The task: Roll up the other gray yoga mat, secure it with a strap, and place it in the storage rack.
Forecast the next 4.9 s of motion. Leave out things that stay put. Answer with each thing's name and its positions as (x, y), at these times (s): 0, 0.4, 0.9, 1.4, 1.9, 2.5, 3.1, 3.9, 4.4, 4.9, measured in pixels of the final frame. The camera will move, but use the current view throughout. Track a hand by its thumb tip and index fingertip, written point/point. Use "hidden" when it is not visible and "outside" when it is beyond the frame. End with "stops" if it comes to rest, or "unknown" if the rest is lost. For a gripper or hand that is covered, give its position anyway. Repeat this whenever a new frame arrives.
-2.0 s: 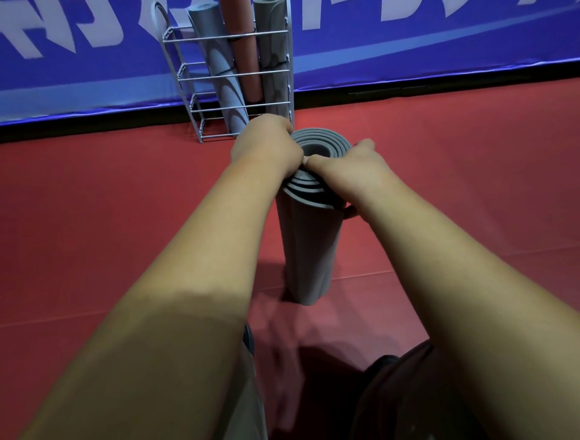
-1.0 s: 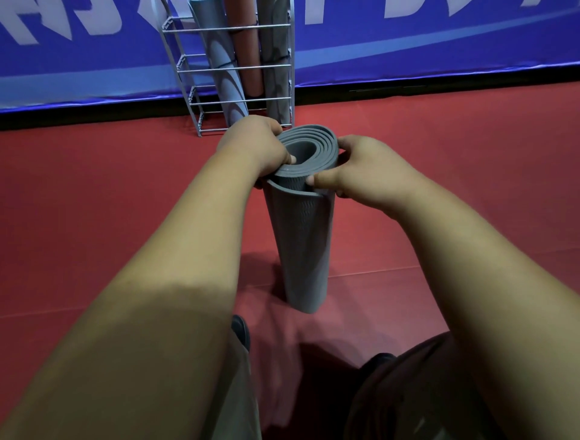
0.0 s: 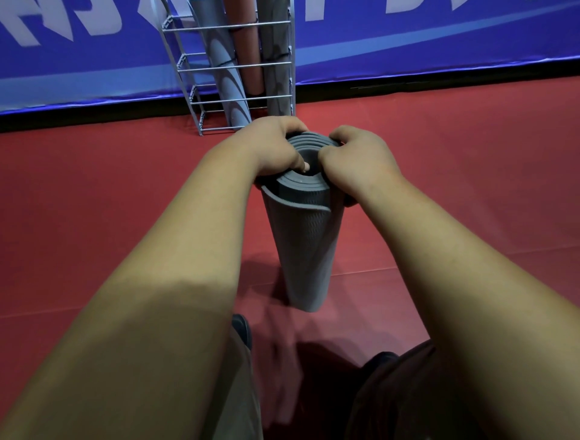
rolled gray yoga mat: (304, 224) (306, 224) (302, 222) (300, 224) (300, 223) (300, 223) (295, 225) (290, 225) (283, 227) (242, 211)
left hand: (308, 169)/(312, 138) (301, 162)/(304, 140) (285, 154)/(285, 138) (285, 160)/(287, 142) (286, 159)/(285, 144) (295, 159)/(288, 144) (284, 153)/(294, 125) (278, 168)/(260, 147) (274, 171)/(264, 160) (224, 160)/(217, 143)
right hand: (324, 155)/(320, 152) (322, 143)/(321, 138) (306, 212)/(336, 186) (307, 204)/(323, 112) (312, 200)/(326, 125) (307, 156)/(314, 153) (302, 155)/(306, 157) (279, 166)/(299, 189) (285, 165)/(302, 187) (225, 168)/(246, 171)

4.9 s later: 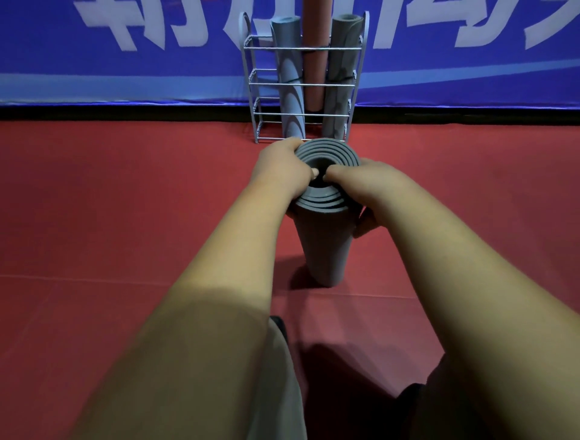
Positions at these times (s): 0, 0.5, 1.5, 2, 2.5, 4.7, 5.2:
rolled gray yoga mat: (324, 220) (215, 214) (133, 304) (135, 314) (109, 329) (141, 319) (147, 320)
black elastic strap loop: hidden hidden (171, 372) (171, 372) (171, 372) (142, 404) hidden
left hand: (315, 172)/(310, 156) (191, 191)/(181, 178) (113, 314)/(106, 292) (102, 391)/(111, 368) (181, 391)/(177, 379) (179, 416)/(178, 418) (133, 320)/(154, 313)
right hand: (323, 180)/(334, 185) (205, 193)/(206, 178) (103, 308)/(111, 277) (97, 344)/(92, 325) (89, 322)/(86, 307) (106, 344)/(101, 329) (153, 306)/(139, 286)

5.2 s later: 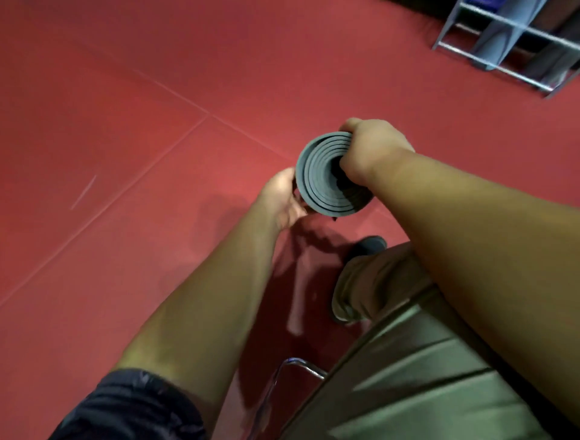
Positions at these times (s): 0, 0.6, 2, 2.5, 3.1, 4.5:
rolled gray yoga mat: (333, 174) outside outside outside outside outside
left hand: (307, 170)/(320, 174) outside outside outside outside outside
right hand: (350, 163)/(339, 138) outside outside outside outside outside

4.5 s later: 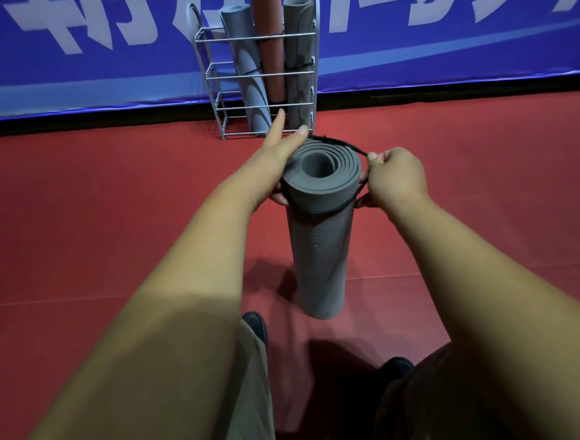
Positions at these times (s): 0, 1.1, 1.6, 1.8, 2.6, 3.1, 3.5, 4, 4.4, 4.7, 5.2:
rolled gray yoga mat: (321, 231) (321, 231) (321, 231) (321, 231) (321, 231) (321, 231) (327, 229) (335, 260) (330, 226) (318, 170) (311, 136)
black elastic strap loop: (326, 181) (320, 235) (320, 271) (321, 264) (319, 274) (324, 258) (324, 278) (329, 300) (325, 273) (318, 220) (313, 188)
left hand: (304, 128)/(284, 111) (283, 217)/(289, 208) (285, 251)/(286, 253) (288, 249)/(294, 252) (291, 268)/(299, 245) (296, 218)/(307, 231) (301, 169)/(317, 184) (323, 206)/(326, 185) (316, 173)/(320, 163) (313, 130)/(316, 138) (302, 122)/(300, 129)
right hand: (374, 155)/(367, 174) (352, 224)/(350, 227) (352, 250)/(349, 251) (349, 247)/(349, 250) (344, 272)/(344, 264) (352, 231)/(342, 240) (353, 182)/(341, 199) (332, 195)/(332, 198) (337, 169)/(336, 178) (330, 125)/(326, 136) (315, 120)/(315, 128)

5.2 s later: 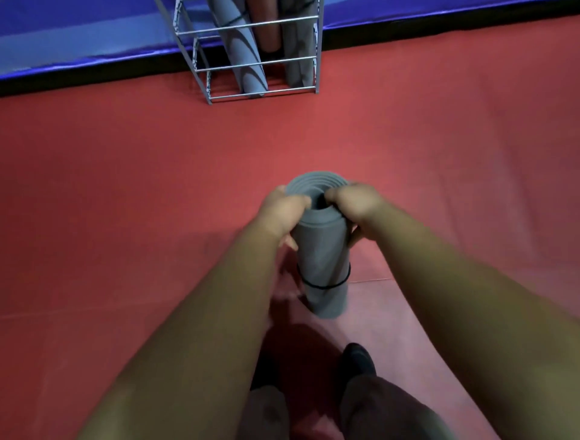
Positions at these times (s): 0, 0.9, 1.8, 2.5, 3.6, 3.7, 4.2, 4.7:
rolled gray yoga mat: (323, 248) hidden outside outside outside outside outside outside
black elastic strap loop: (324, 286) hidden outside hidden outside outside outside outside

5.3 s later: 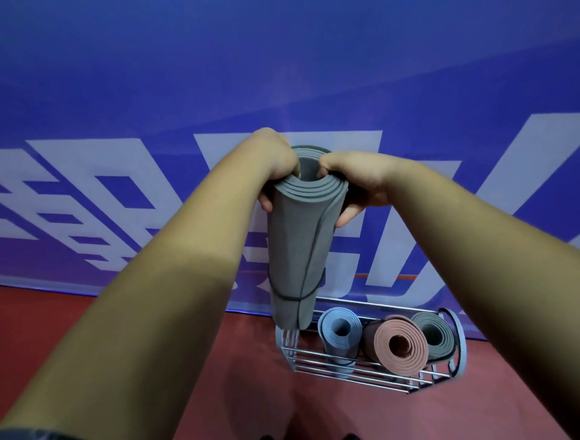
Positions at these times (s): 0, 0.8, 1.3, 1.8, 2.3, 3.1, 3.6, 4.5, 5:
rolled gray yoga mat: (300, 240) (348, 251) (303, 252) (277, 250) (278, 240) (298, 263) (305, 285) (306, 314) (307, 318)
black elastic strap loop: (295, 298) (328, 307) (307, 308) (287, 302) (288, 295) (296, 313) (299, 327) hidden hidden
left hand: (298, 177)/(288, 168) (356, 187)/(356, 179) (286, 194)/(295, 184) (254, 193)/(248, 193) (268, 267)/(256, 226) (297, 297)/(281, 252) (286, 257)/(296, 266) (298, 315)/(295, 312) (299, 325)/(295, 313)
right hand: (322, 181)/(314, 193) (389, 195)/(378, 207) (303, 187)/(304, 208) (280, 260)/(285, 202) (266, 245)/(293, 205) (291, 278)/(315, 238) (313, 321)/(318, 288) (315, 322)/(316, 317) (318, 326)/(318, 326)

